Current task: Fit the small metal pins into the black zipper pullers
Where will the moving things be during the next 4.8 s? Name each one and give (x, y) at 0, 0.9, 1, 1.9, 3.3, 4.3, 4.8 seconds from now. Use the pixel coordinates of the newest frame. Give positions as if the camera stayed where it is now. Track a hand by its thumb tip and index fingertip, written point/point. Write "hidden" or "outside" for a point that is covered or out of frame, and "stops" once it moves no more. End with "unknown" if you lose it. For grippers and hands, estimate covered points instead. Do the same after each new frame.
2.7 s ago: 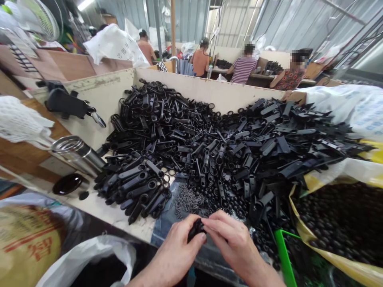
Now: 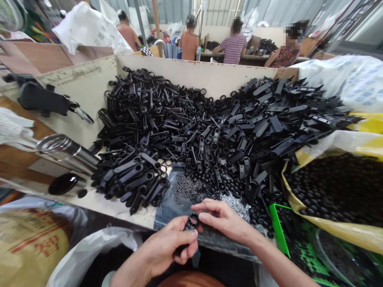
black zipper puller with ring end: (187, 231) (188, 232) (188, 230) (173, 207) (170, 208) (167, 215) (170, 215)
left hand: (201, 232)/(198, 229) (202, 230)/(199, 228) (203, 229)/(199, 227) (174, 205)/(177, 209) (179, 203)/(178, 212) (180, 209)/(179, 216) (184, 207)/(181, 216)
right hand: (197, 216)/(190, 211) (196, 221)/(186, 215) (196, 221)/(187, 214) (197, 207)/(193, 212) (193, 206)/(191, 211) (194, 204)/(194, 212) (197, 203)/(195, 206)

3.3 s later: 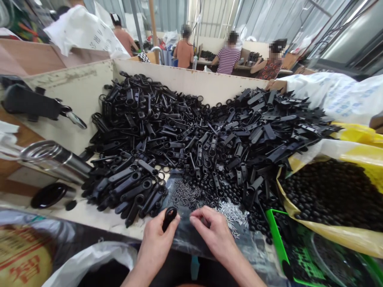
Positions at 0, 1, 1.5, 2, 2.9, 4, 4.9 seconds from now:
black zipper puller with ring end: (169, 219) (166, 227) (169, 226) (171, 225) (179, 226) (189, 229) (195, 238)
thin metal pin tool: hidden hidden (197, 214) (204, 225) hidden hidden hidden
left hand: (178, 214)/(177, 222) (180, 220)/(178, 227) (184, 218)/(180, 227) (186, 217)/(183, 225) (194, 218)/(192, 228) (204, 222)/(199, 230) (204, 238)/(202, 221)
right hand: (193, 216)/(190, 221) (194, 214)/(193, 221) (196, 211)/(194, 215) (204, 224)/(202, 226) (198, 223)/(197, 227) (207, 228)/(203, 224) (210, 226)/(207, 226)

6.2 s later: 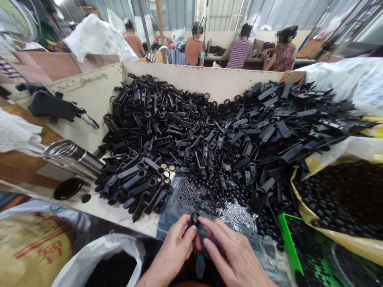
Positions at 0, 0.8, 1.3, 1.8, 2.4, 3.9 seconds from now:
black zipper puller with ring end: (192, 224) (192, 223) (192, 222) (191, 221) (191, 222) (204, 222)
right hand: (209, 239)/(199, 222) (207, 233)/(196, 231) (206, 230)/(197, 231) (202, 231)/(197, 225) (202, 242)/(203, 241) (205, 222)/(202, 220)

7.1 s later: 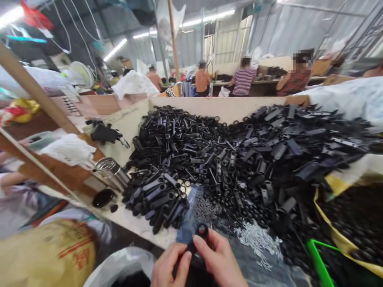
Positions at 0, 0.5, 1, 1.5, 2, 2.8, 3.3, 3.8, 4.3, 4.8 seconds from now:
black zipper puller with ring end: (195, 242) (172, 202) (182, 201) stops
black zipper puller with ring end: hidden hidden hidden hidden (242, 229) (214, 242) (221, 252) (224, 261) (226, 258) (229, 265)
thin metal pin tool: hidden hidden hidden (211, 182) (271, 232) hidden hidden hidden hidden outside
right hand: (197, 232)/(196, 240) (173, 195)/(175, 199) (203, 182)/(200, 184) (210, 184)/(208, 188) (249, 228)/(244, 237) (250, 188)/(246, 185) (233, 240)/(225, 239) (239, 256)/(225, 253) (243, 257)/(229, 252) (250, 268)/(233, 258)

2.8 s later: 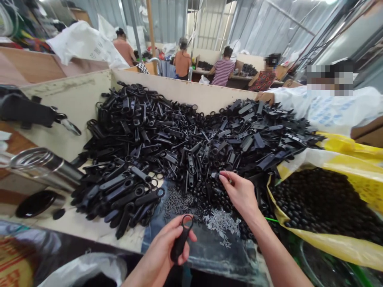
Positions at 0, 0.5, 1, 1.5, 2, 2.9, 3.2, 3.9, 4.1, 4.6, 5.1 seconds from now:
black zipper puller with ring end: (181, 238) (187, 247) (190, 255) (191, 252) (194, 258) (179, 262) (176, 264) (159, 250) (177, 229) (163, 233) (167, 241)
thin metal pin tool: hidden hidden hidden hidden (205, 284) (202, 243) hidden hidden hidden hidden hidden
left hand: (186, 224)/(192, 217) (190, 239)/(197, 235) (190, 252)/(197, 245) (199, 252)/(206, 248) (196, 260)/(201, 248) (178, 271)/(181, 245) (185, 269)/(177, 245) (171, 250)/(171, 243) (174, 233)/(178, 234) (177, 227)/(171, 244) (182, 235)/(180, 246)
right hand: (218, 179)/(215, 177) (199, 234)/(192, 234) (203, 249)/(191, 247) (207, 249)/(195, 246) (212, 259)/(198, 251) (184, 247)/(181, 243) (181, 240)/(174, 240) (189, 230)/(185, 233) (192, 220)/(188, 224) (184, 222)/(182, 228) (185, 238)/(183, 245)

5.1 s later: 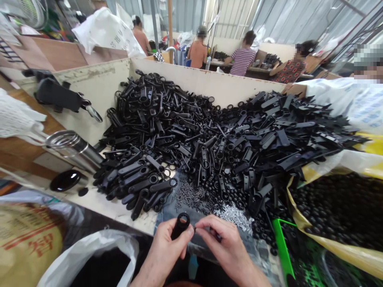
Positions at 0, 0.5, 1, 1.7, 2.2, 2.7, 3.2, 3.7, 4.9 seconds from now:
black zipper puller with ring end: (180, 227) (183, 230) (189, 229) (199, 242) (200, 235) (199, 232) (197, 229) (197, 229) (197, 239)
left hand: (195, 224)/(192, 234) (199, 227)/(195, 236) (204, 226)/(196, 233) (208, 247)/(211, 240) (203, 250)/(209, 249) (205, 232)/(205, 242) (204, 226)/(205, 234) (203, 227)/(204, 232) (203, 244)/(206, 232)
right hand: (199, 227)/(196, 233) (200, 230)/(198, 236) (206, 232)/(202, 233) (212, 235)/(209, 235) (209, 233)/(206, 235) (211, 241)/(201, 237) (221, 245)/(207, 230) (216, 242)/(201, 232) (202, 251)/(201, 247)

